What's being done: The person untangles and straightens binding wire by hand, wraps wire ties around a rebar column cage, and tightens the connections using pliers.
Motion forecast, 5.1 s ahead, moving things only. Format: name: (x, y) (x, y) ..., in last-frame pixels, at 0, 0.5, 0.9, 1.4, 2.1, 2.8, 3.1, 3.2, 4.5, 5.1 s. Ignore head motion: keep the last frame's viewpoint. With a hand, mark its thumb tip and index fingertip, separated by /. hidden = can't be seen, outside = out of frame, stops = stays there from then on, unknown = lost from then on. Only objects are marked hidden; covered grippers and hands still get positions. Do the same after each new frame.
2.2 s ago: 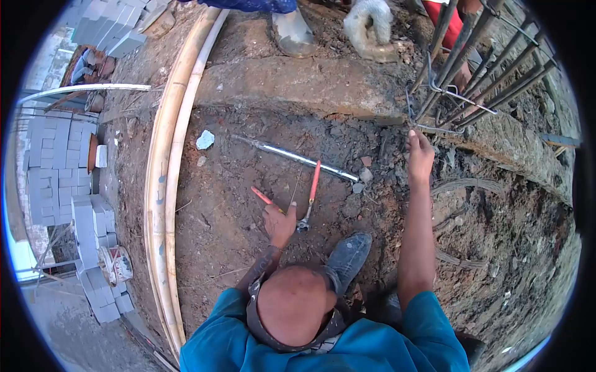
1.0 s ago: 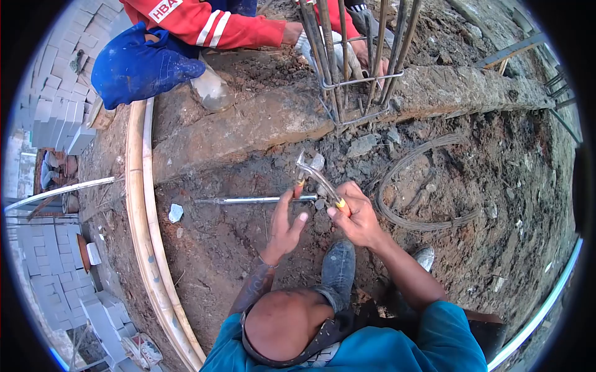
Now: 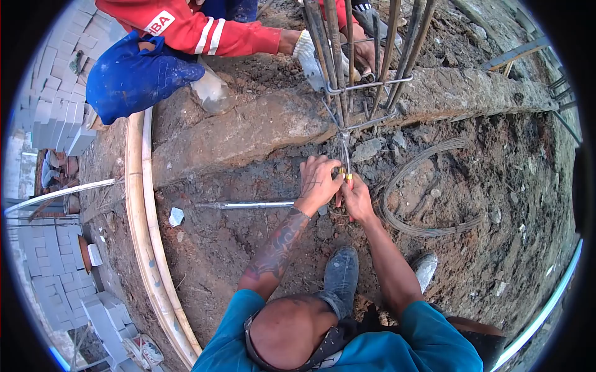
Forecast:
red-handled pliers: (346, 171) (345, 172) (348, 173) (344, 150) (353, 153) (373, 161) (378, 155) (380, 153) (385, 161) (386, 163)
left hand: (340, 176)/(337, 163) (339, 178)/(336, 173) (342, 147)/(360, 161) (367, 157)/(355, 180) (368, 142)/(368, 163) (366, 135)/(374, 150) (368, 129)/(376, 142) stops
right hand: (342, 183)/(340, 182) (339, 183)/(339, 184) (350, 176)/(341, 183) (342, 199)/(351, 194) (360, 198)/(377, 184) (378, 184)/(389, 172) (386, 171)/(394, 155) (386, 170)/(393, 153) (389, 182)/(393, 182) (386, 182)/(394, 168)

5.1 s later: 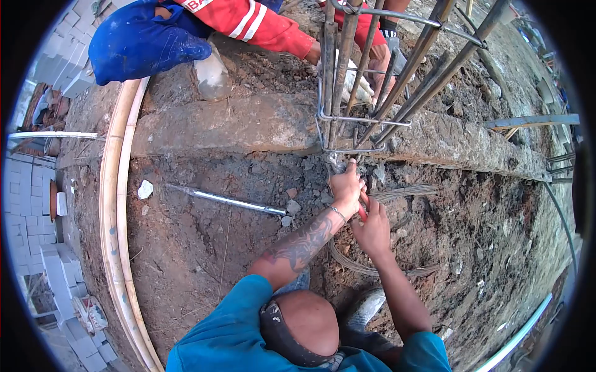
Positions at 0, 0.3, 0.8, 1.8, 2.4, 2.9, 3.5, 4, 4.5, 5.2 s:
red-handled pliers: (360, 195) (335, 169) (338, 198) (334, 199) (309, 212) (283, 211) (254, 209) (241, 216) (236, 220) (220, 229)
thin strand of binding wire: hidden hidden hidden hidden hidden hidden (221, 180) (191, 250) (196, 255) (392, 267)
left hand: (355, 157)/(357, 171) (349, 167)/(342, 185) (346, 177)/(346, 184) (345, 174)/(345, 187) (322, 195)/(312, 194) (278, 187)/(270, 179) (227, 180)/(234, 185) (163, 231)/(176, 222) (180, 238)/(194, 233) (381, 306)/(392, 279)
right hand: (354, 213)/(367, 201) (339, 216)/(346, 215) (332, 211)/(343, 215) (322, 223)/(326, 228) (299, 235)/(302, 233) (278, 233)/(281, 222) (273, 245)/(269, 237) (270, 228)/(267, 221) (221, 235)/(223, 205) (395, 277)/(398, 270)

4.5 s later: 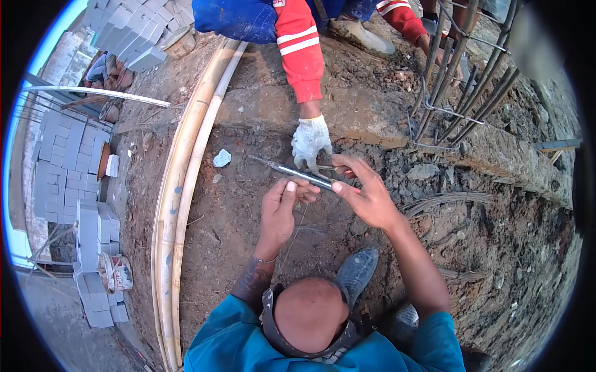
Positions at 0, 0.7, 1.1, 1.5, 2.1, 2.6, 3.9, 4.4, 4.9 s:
red-handled pliers: (366, 133) (401, 62) stops
thin strand of binding wire: (304, 205) (483, 214) (495, 210) (500, 216) (518, 193) hidden hidden hidden hidden
left hand: (293, 184)/(305, 183) (474, 251)/(477, 236) (459, 237)/(450, 229) (471, 218)/(468, 215) (480, 168)/(482, 168) (530, 335)/(531, 322) unknown
right hand: (338, 186)/(342, 161) (489, 215)/(488, 214) (533, 187)/(527, 191) (540, 182)/(530, 181) (542, 185)/(534, 185) unknown

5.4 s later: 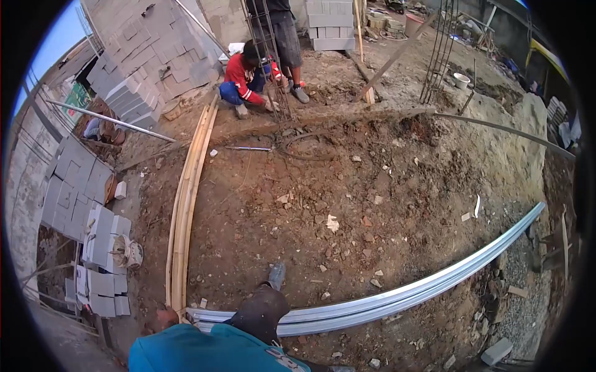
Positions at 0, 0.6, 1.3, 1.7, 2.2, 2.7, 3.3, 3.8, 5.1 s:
dark steel pincers: (363, 338) (356, 228) (319, 155) (311, 147) stops
thin strand of binding wire: hidden (222, 140) (261, 99) (310, 88) (317, 107) (314, 115) (299, 113) (297, 112) (291, 100)
left hand: (166, 303)/(162, 304) (214, 147)/(216, 152) (260, 98)/(262, 101) (300, 92)/(301, 94) (304, 108)/(302, 114) (307, 128)/(303, 131) (292, 118)/(290, 124) (293, 120)/(291, 125) (287, 96)/(282, 97)
right hand: (371, 371)/outside (332, 207)/(332, 210) (298, 120)/(306, 117) (325, 78)/(321, 79) (338, 95)/(332, 95) (330, 92)/(327, 92) (309, 95)/(310, 96) (301, 99)/(302, 100) (294, 97)/(292, 97)

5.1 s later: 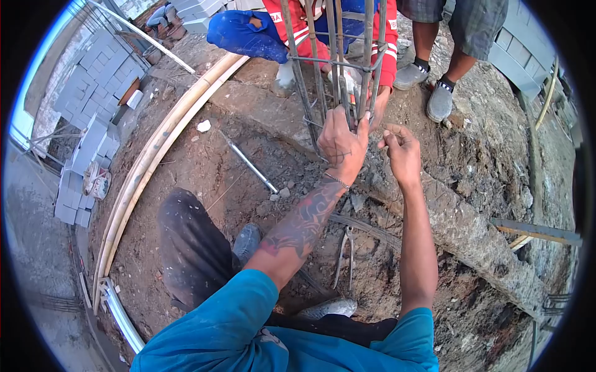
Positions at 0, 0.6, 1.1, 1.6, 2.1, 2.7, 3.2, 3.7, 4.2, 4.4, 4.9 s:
thin strand of binding wire: (374, 138) (367, 134) (358, 120) (356, 128) (362, 139) (374, 145) (363, 147) (363, 146) stops
left hand: (367, 117)/(346, 111) (337, 147)/(336, 138) (331, 114)/(339, 123) (334, 126)/(341, 138) (334, 137)/(339, 145) (375, 153)/(378, 155) (369, 149)/(365, 153) (362, 148)/(349, 143) (343, 140)/(356, 146) (346, 139)/(362, 143) (348, 134)/(360, 135)
right hand: (390, 133)/(386, 128) (394, 128)/(395, 126) (371, 116)/(370, 112) (378, 120)/(371, 111) (382, 132)/(384, 131) (373, 132)/(369, 126) (362, 146)/(365, 138) (365, 142)/(369, 138) (374, 142)/(377, 133) (372, 141)/(373, 134) (369, 137)/(371, 134)

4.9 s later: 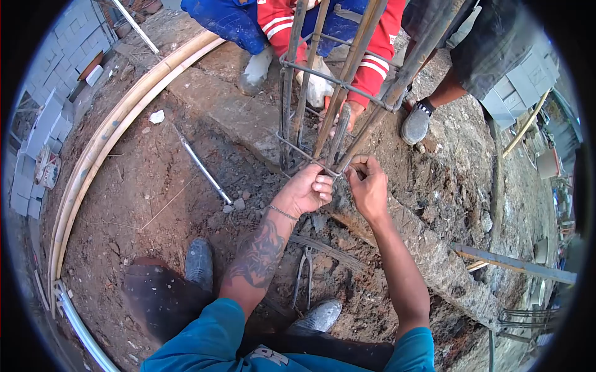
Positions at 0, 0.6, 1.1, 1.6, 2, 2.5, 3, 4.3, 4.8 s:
thin strand of binding wire: (340, 174) (342, 173) (344, 170) (341, 170) (340, 173) (329, 177) (320, 179) (349, 188) (349, 186)
left hand: (326, 161)/(341, 165) (328, 162)/(332, 169) (328, 164)/(326, 162) (320, 165)/(319, 169) (315, 167)/(319, 167) (319, 167)/(322, 167) (308, 177)/(307, 179) (336, 180)/(338, 184) (347, 182)/(349, 183)
right hand: (351, 169)/(354, 166) (352, 168)/(358, 163) (361, 162)/(359, 156) (362, 157)/(356, 147) (362, 156)/(360, 149) (328, 180)/(352, 154) (334, 178)/(352, 159) (362, 185)/(359, 183) (355, 201)/(355, 192)

